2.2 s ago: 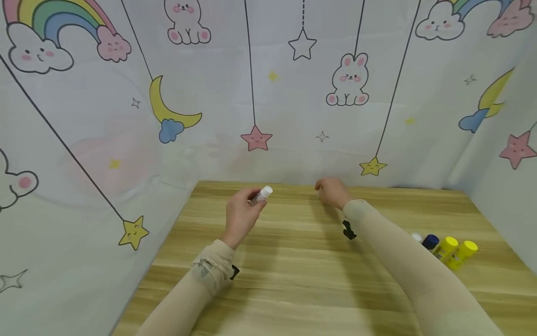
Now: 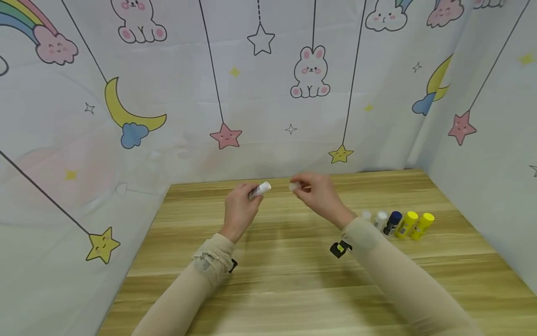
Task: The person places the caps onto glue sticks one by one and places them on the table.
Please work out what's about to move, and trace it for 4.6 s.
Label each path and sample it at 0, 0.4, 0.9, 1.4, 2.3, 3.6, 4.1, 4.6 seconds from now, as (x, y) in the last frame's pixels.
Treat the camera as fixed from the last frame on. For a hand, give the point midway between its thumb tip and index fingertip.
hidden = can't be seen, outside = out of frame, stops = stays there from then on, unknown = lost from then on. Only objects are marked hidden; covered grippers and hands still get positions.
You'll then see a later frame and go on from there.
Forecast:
white glue stick: (260, 189) (265, 194) (271, 198) (272, 199) (274, 204) (278, 211) (303, 221) (333, 226)
translucent glue stick cap: (294, 187) (290, 190) (286, 193) (285, 194) (282, 199) (285, 205) (310, 212) (338, 214)
left hand: (258, 191) (263, 195) (268, 199) (270, 201) (274, 204) (276, 207) (274, 201) (269, 198)
right hand: (287, 186) (283, 189) (279, 192) (278, 192) (277, 197) (279, 202) (302, 210) (326, 213)

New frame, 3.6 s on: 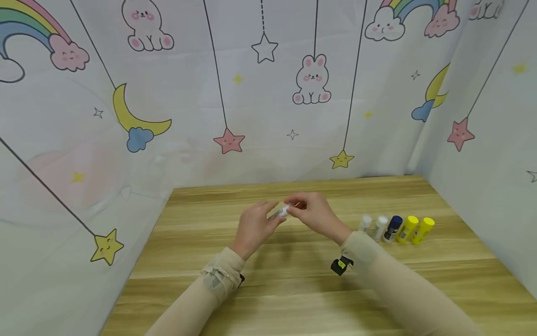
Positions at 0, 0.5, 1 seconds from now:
white glue stick: (279, 214) (305, 224) (334, 229)
translucent glue stick cap: (287, 208) (311, 215) (339, 218)
left hand: (277, 210) (275, 204) (271, 202)
right hand: (281, 205) (303, 213) (327, 217)

